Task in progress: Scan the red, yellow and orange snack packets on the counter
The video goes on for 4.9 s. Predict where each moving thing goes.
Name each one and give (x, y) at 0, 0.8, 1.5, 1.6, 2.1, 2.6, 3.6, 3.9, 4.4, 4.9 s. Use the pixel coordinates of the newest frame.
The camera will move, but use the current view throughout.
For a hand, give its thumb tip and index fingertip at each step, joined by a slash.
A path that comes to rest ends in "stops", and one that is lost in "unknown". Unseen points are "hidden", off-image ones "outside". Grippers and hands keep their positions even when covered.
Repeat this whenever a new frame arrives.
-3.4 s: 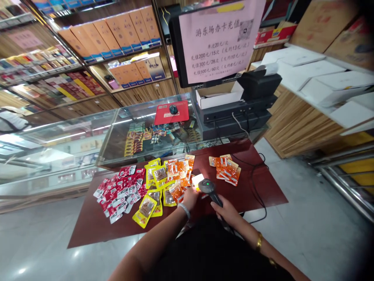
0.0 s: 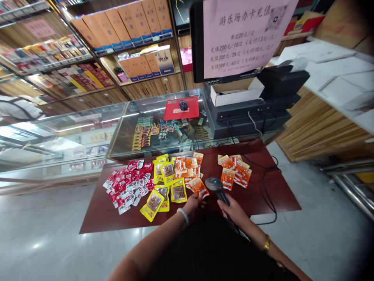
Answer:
handheld barcode scanner: (217, 189) (229, 185) (214, 186) (214, 186) (221, 191) (224, 193) (225, 188) (219, 189) stops
orange snack packet: (199, 187) (213, 182) (226, 178) (226, 178) (226, 178) (226, 178) hidden hidden hidden hidden
orange snack packet: hidden (196, 181) (196, 181) (197, 182) (204, 186) (209, 190) (233, 174) stops
orange snack packet: hidden hidden hidden hidden hidden hidden hidden hidden (199, 180) (207, 182)
right hand: (217, 201)/(218, 199) (229, 197)/(229, 197) (214, 197)/(216, 198) (214, 197)/(217, 199) (220, 202)/(221, 202) (223, 204)/(223, 201) (225, 199)/(226, 199) (219, 200)/(220, 200) (219, 203)/(219, 201) (222, 201)/(222, 200)

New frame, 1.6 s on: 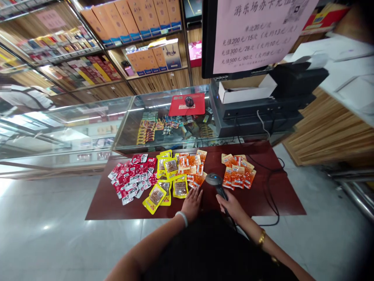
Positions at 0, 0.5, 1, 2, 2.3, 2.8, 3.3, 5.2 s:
handheld barcode scanner: (217, 184) (223, 189) (226, 191) (228, 186) (222, 187) (221, 189) (224, 188) (225, 187)
orange snack packet: (199, 179) (207, 183) (212, 187) (237, 173) (237, 173) (237, 173) (237, 173) hidden
orange snack packet: hidden hidden hidden hidden hidden (202, 177) (210, 179) (235, 172)
left hand: (203, 207)/(203, 190) (205, 194)/(204, 185) (211, 191)/(209, 191) (202, 170)/(197, 160) (201, 177)/(197, 165) (195, 183)/(194, 171) (207, 190)/(201, 179) (211, 183)/(206, 179)
right hand: (216, 195)/(219, 196) (222, 200)/(223, 201) (225, 202)/(225, 199) (227, 198)/(228, 198) (221, 198)/(222, 198) (221, 200)/(221, 199) (224, 199)/(224, 198) (224, 198)/(223, 195)

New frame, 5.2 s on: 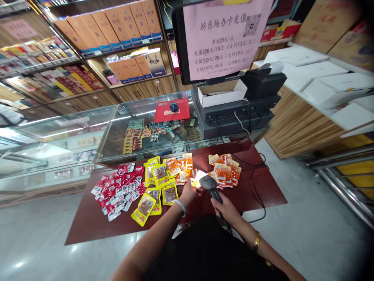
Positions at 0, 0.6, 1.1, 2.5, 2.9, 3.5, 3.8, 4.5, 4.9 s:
handheld barcode scanner: (212, 187) (219, 187) (215, 189) (213, 187) (221, 186) (224, 184) (216, 182) (209, 189) (210, 192)
orange snack packet: (199, 179) (205, 180) (209, 179) hidden hidden hidden hidden hidden hidden
orange snack packet: hidden (189, 175) (190, 180) (202, 183) (210, 174) (215, 170) (214, 169) hidden hidden
orange snack packet: hidden hidden hidden hidden (181, 176) (181, 176) (182, 175) (187, 185) (198, 187)
left hand: (200, 186)/(195, 182) (204, 184)/(204, 177) (193, 193)/(195, 181) (201, 192)/(197, 187) (209, 191)/(202, 174) (215, 180)/(212, 170) (199, 183)/(193, 171) (189, 193)/(181, 187) (196, 193)/(193, 191)
right hand: (211, 198)/(211, 196) (219, 198)/(219, 197) (214, 200)/(215, 199) (214, 197)/(212, 194) (222, 196)/(220, 193) (224, 194)/(224, 192) (218, 193)/(217, 192) (210, 202)/(211, 200) (210, 204)/(210, 201)

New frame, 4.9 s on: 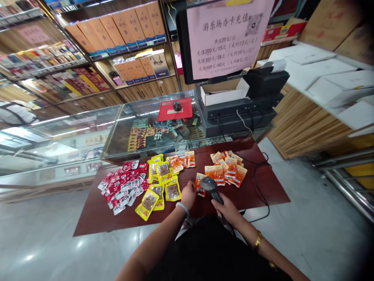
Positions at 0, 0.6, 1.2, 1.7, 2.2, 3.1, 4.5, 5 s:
handheld barcode scanner: (212, 188) (222, 184) (216, 184) (212, 185) (212, 187) (225, 180) (213, 183) (214, 179)
orange snack packet: (200, 184) (212, 170) (211, 170) (211, 170) (211, 170) hidden hidden hidden
orange snack packet: hidden hidden (178, 165) (187, 179) (190, 182) (212, 173) hidden hidden
orange snack packet: hidden hidden hidden (184, 170) (184, 170) (184, 170) (188, 179) (199, 174)
left hand: (198, 190)/(195, 188) (209, 180)/(209, 174) (196, 180)/(193, 167) (192, 193)/(188, 187) (189, 187)/(184, 184) (217, 179)/(218, 172) (192, 188)/(182, 181) unknown
right hand: (212, 200)/(212, 197) (221, 196)/(221, 194) (216, 194)/(217, 195) (212, 195)/(212, 193) (212, 198)/(212, 195) (225, 189)/(224, 189) (214, 192)/(215, 192) (215, 189)/(215, 188)

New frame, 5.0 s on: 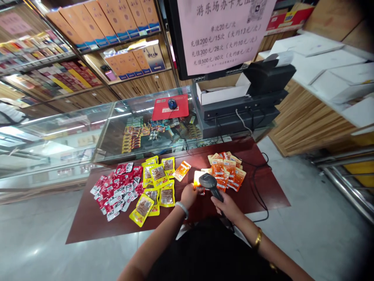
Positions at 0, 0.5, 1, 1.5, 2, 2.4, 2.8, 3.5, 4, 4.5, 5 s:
handheld barcode scanner: (211, 186) (225, 183) (217, 184) (208, 191) (214, 190) (220, 188) (200, 191) (178, 202) (182, 193) (194, 174) (202, 173)
orange snack packet: (196, 178) (208, 172) (206, 177) hidden hidden hidden hidden hidden hidden hidden hidden
orange snack packet: (182, 171) (182, 171) (184, 170) (190, 180) (196, 174) (207, 175) (208, 177) (208, 177) (208, 177) hidden hidden
yellow snack packet: hidden hidden hidden (159, 176) (159, 176) (159, 176) (159, 176) (161, 181) (163, 184) (182, 173) (194, 159)
right hand: (212, 197)/(212, 195) (225, 194)/(224, 192) (218, 196)/(219, 195) (208, 203)/(209, 198) (214, 202)/(214, 199) (220, 200)/(221, 200) (201, 202)/(203, 202) (176, 217)/(181, 209) (180, 208)/(185, 203) (193, 185)/(195, 183) (200, 184)/(203, 184)

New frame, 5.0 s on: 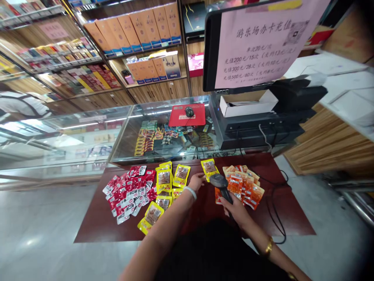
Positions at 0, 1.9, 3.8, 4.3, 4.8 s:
handheld barcode scanner: (221, 186) (221, 190) (216, 201) (220, 201) (226, 196)
yellow snack packet: (177, 194) (177, 194) (200, 197) (200, 191) (209, 187)
left hand: (206, 177)/(205, 175) (194, 183)/(191, 180) (201, 205)/(202, 206) (200, 199)/(199, 203) (212, 197)/(212, 197)
right hand: (220, 198)/(222, 198) (220, 202)/(221, 202) (216, 215)/(217, 215) (219, 216)/(221, 216) (224, 208)/(225, 209)

